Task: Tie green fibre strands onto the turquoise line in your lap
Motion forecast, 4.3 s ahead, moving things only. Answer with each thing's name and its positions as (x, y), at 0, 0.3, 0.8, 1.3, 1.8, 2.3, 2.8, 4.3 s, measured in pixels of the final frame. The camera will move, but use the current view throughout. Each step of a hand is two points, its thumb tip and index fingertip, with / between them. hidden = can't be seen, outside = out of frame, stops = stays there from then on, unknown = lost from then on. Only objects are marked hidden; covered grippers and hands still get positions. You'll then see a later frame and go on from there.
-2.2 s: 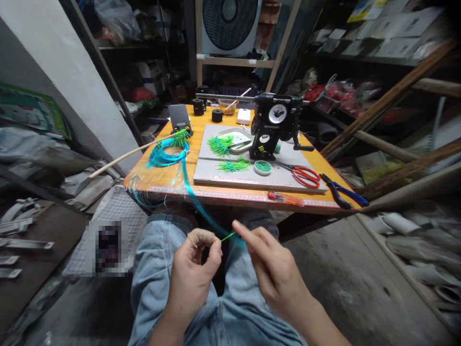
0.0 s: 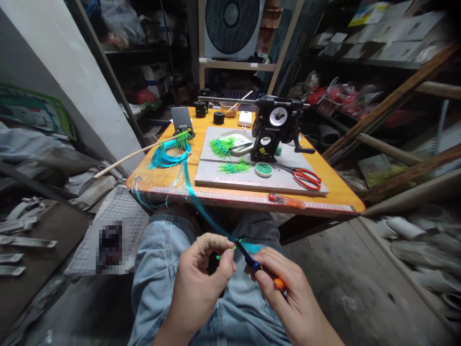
orange-handled needle tool: (279, 284) (275, 290) (279, 289) (279, 288) (274, 294) (276, 293) (284, 285) (285, 280)
green fibre strand: (232, 249) (230, 251) (229, 254) (231, 251) (231, 248) (227, 252) (240, 247) (242, 255)
left hand: (230, 249)/(231, 249) (230, 252)/(228, 253) (231, 254)/(233, 247) (233, 250)/(233, 250) (227, 248)/(229, 251) (227, 252)/(230, 250) (233, 251)/(240, 259) (238, 257)/(244, 272)
right hand: (256, 271)/(253, 285) (255, 279)/(250, 275) (257, 277)/(250, 277) (256, 275)/(249, 277) (254, 280)/(247, 273) (255, 279)/(248, 279) (261, 272)/(254, 267) (259, 273)/(255, 276)

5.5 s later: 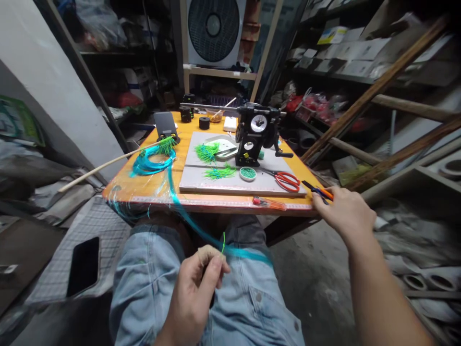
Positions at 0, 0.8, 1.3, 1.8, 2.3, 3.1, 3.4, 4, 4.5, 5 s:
orange-handled needle tool: (328, 194) (306, 248) (261, 309) (263, 308) (260, 296) (257, 280) (252, 282) (251, 283) (250, 283) (268, 212)
red-handled scissors: (283, 179) (283, 238) (244, 308) (248, 306) (269, 226) (282, 178) stops
orange lighter with red top: (269, 204) (269, 204) (269, 204) (269, 204) (269, 204) (247, 261) (245, 263) (242, 264) (241, 263) (263, 205)
green fibre strand: (223, 242) (212, 253) (213, 270) (212, 269) (215, 243) (230, 257) (232, 260) (231, 260) (231, 259) (227, 258)
left hand: (219, 254)/(227, 277) (206, 259)/(206, 293) (207, 277)/(204, 313) (207, 273)/(205, 307) (208, 251)/(218, 277) (221, 263)/(226, 291) (224, 267)/(229, 296) (224, 266)/(230, 296) (223, 266)/(227, 296) (217, 262)/(219, 295)
right hand: (315, 194)/(322, 195) (279, 237)/(266, 218) (229, 332)/(221, 313) (235, 315)/(223, 312) unknown

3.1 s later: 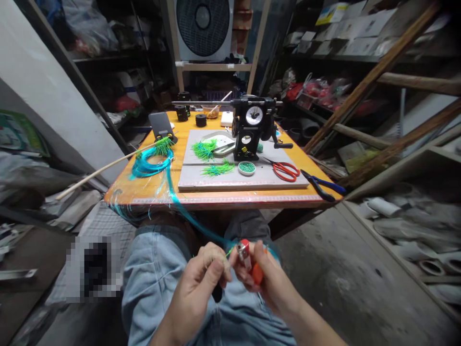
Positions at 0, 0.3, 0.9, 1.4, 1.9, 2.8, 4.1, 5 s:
orange-handled needle tool: (257, 274) (252, 276) (251, 277) (251, 277) (268, 206) (261, 279) (244, 281) (107, 222)
orange lighter with red top: (246, 256) (245, 258) (243, 259) (241, 258) (264, 199) (269, 196) stops
green fibre strand: (230, 253) (232, 255) (231, 255) (231, 254) (226, 254) (221, 263) (214, 267) hidden
left hand: (220, 259)/(227, 286) (224, 263)/(230, 291) (224, 262)/(231, 291) (222, 262)/(228, 291) (216, 258)/(220, 290) (197, 256)/(201, 236) (206, 269)/(208, 274) (14, 308)/(32, 299)
right hand: (251, 239)/(236, 269) (241, 235)/(241, 274) (240, 237)/(235, 278) (243, 233)/(232, 273) (266, 195)/(255, 182) (234, 266)/(230, 269) (223, 271)/(216, 273) (90, 230)/(82, 233)

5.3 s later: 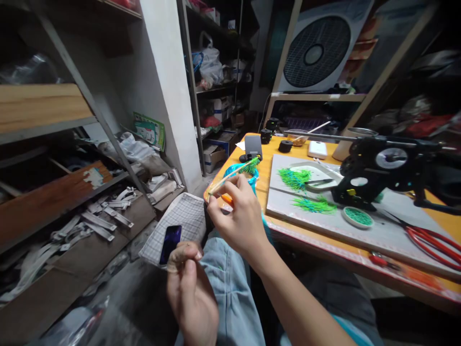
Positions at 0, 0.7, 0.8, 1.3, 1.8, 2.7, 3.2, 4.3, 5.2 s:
orange-handled needle tool: (226, 198) (371, 282) (388, 322) outside (312, 303) (346, 290) (329, 205) (386, 310) outside
green fibre strand: hidden hidden hidden hidden hidden hidden hidden (329, 274) outside
left hand: (190, 260)/(195, 259) (272, 259)/(266, 255) (273, 252)/(268, 250) (270, 248)/(263, 252) (272, 250)/(264, 258) (313, 293)/(317, 292) (298, 276)/(289, 272) (297, 267)/(293, 272) (326, 302)/(323, 302)
right hand: (214, 198)/(213, 201) (334, 253)/(331, 253) (346, 287)/(342, 287) (340, 319)/(332, 319) (291, 285)/(284, 281) (329, 275)/(332, 290) (321, 204)/(316, 206) (345, 275)/(340, 278) (381, 326)/(369, 321)

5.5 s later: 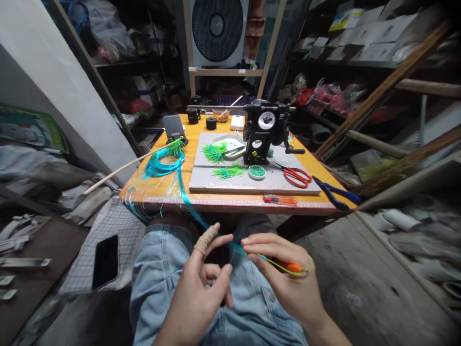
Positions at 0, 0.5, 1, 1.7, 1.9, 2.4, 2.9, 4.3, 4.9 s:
orange-handled needle tool: (294, 268) (288, 264) (266, 261) (261, 262) (262, 262) (264, 263) (270, 262) stops
green fibre strand: (282, 268) (283, 254) (267, 257) (258, 254) (258, 254) (260, 255) (267, 258) (264, 254) (266, 260)
left hand: (232, 261)/(222, 230) (235, 257)/(237, 261) (237, 259)/(233, 272) (236, 261)/(229, 274) (238, 262)/(229, 275) (239, 263)/(228, 275) (233, 262)/(238, 256) (224, 263)/(227, 267) (222, 263)/(226, 266)
right hand: (247, 255)/(242, 255) (248, 254)/(245, 253) (241, 255)/(239, 245) (236, 257)/(234, 247) (237, 258)/(235, 248) (236, 259)/(235, 251) (240, 253)/(246, 239) (237, 250)/(243, 235) (237, 253)/(242, 237)

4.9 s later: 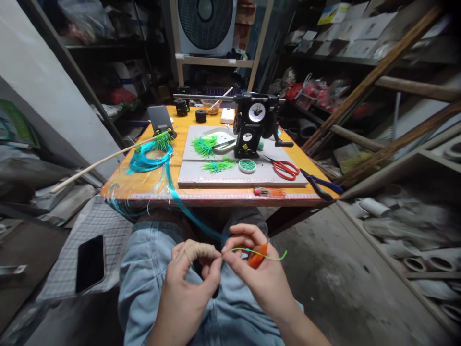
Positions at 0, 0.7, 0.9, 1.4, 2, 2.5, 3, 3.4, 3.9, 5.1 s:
orange-handled needle tool: (258, 256) (258, 254) (249, 259) (250, 256) (254, 253) (241, 256) (253, 158) (252, 157) (257, 210) (248, 235)
green fibre strand: (256, 253) (258, 251) (246, 258) (234, 238) (238, 243) (222, 243) (208, 242) (204, 239) (215, 254) (225, 268)
left hand: (212, 259)/(216, 261) (212, 259)/(214, 249) (222, 263)/(224, 251) (212, 252)/(215, 259) (210, 259)/(219, 262) (219, 249)/(222, 252) (206, 244)/(204, 242) (206, 243)/(205, 256) (217, 257)/(212, 270) (230, 274)/(221, 283)
right hand: (227, 248)/(233, 231) (224, 252)/(231, 230) (218, 269)/(221, 221) (225, 247)/(218, 247) (233, 239)/(231, 251) (210, 260)/(215, 271) (248, 165)/(245, 167) (249, 164)/(247, 168) (227, 216)/(231, 214) (224, 254)/(231, 241)

